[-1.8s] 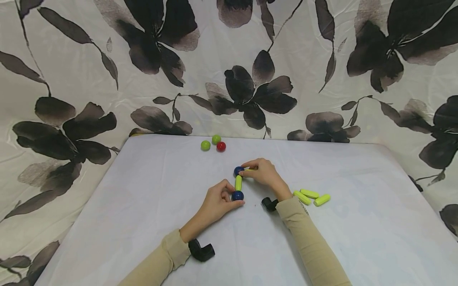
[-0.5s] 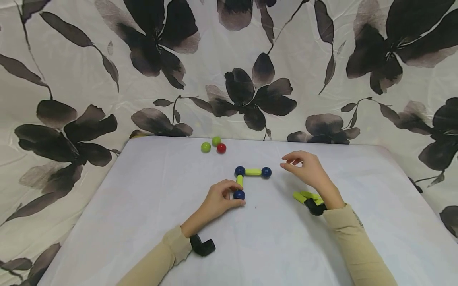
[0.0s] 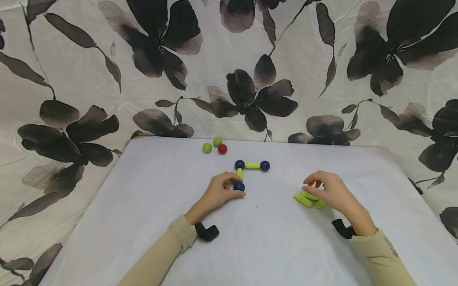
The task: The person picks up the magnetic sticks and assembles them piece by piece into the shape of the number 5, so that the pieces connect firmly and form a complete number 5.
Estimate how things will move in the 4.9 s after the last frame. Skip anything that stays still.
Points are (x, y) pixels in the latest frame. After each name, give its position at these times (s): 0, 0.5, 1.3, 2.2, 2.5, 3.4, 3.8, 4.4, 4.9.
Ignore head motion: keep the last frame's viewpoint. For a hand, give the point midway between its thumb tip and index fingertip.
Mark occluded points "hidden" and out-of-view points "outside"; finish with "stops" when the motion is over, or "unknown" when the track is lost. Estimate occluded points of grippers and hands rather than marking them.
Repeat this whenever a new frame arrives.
yellow-green magnetic stick: (303, 200) (302, 199) (302, 192) (277, 155) (265, 160) (255, 183) (254, 185) stops
right hand: (296, 186) (297, 202) (296, 195) (271, 157) (260, 160) (251, 180) (249, 183) stops

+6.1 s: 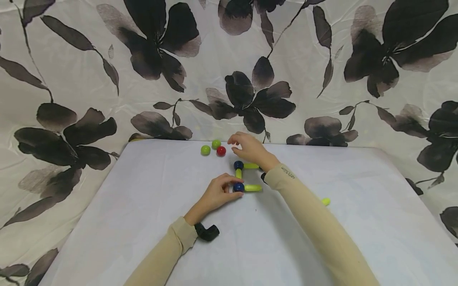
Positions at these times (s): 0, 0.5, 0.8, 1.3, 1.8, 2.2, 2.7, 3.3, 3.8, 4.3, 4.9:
red magnetic ball: (221, 151) (221, 151) (222, 153) (221, 158) (223, 155) (237, 152) (268, 157) (271, 182) (267, 188) stops
right hand: (224, 147) (214, 152) (215, 154) (214, 161) (215, 159) (227, 154) (258, 159) (262, 183) (258, 187) stops

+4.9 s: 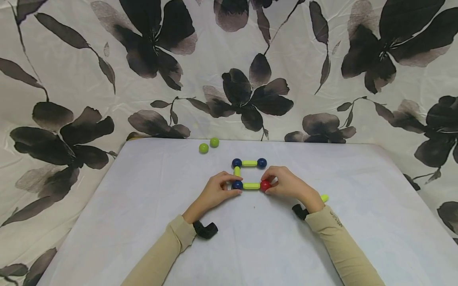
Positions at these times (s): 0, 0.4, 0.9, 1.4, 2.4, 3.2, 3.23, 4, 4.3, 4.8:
right hand: (256, 186) (257, 187) (256, 186) (258, 159) (255, 163) (255, 163) (256, 163) (274, 162) (289, 173) (296, 192)

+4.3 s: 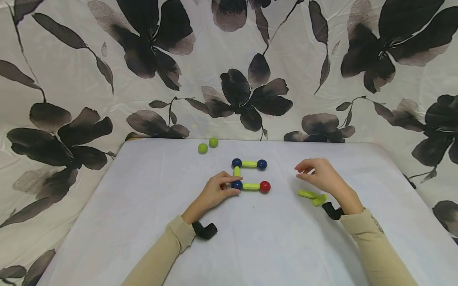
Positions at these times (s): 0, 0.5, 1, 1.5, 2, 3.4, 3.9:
yellow-green magnetic stick: (307, 195) (306, 193) (301, 189) (283, 190) (269, 199) stops
right hand: (288, 174) (295, 192) (290, 188) (273, 187) (260, 191) (256, 187) (256, 186)

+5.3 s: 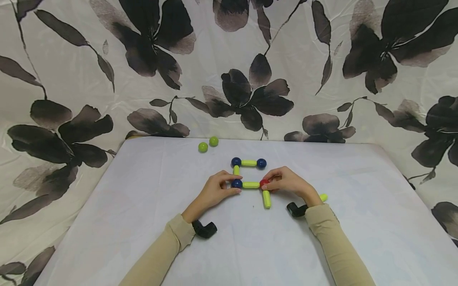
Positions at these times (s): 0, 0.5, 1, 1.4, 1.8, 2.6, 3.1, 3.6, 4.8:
green magnetic ball: (203, 147) (203, 147) (203, 147) (203, 147) (202, 156) (212, 179) (244, 192) (265, 213) (273, 214)
left hand: (235, 184) (231, 179) (200, 141) (202, 145) (200, 154) (211, 177) (242, 192) (264, 213) (265, 215)

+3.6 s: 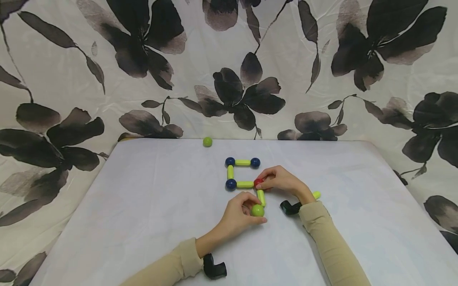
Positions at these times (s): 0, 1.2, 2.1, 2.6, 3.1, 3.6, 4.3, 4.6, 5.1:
left hand: (257, 211) (258, 212) (255, 213) (255, 212) (254, 204) (226, 179) stops
right hand: (250, 184) (250, 184) (250, 184) (249, 184) (250, 183) (249, 183) (249, 182) (258, 178) (296, 182)

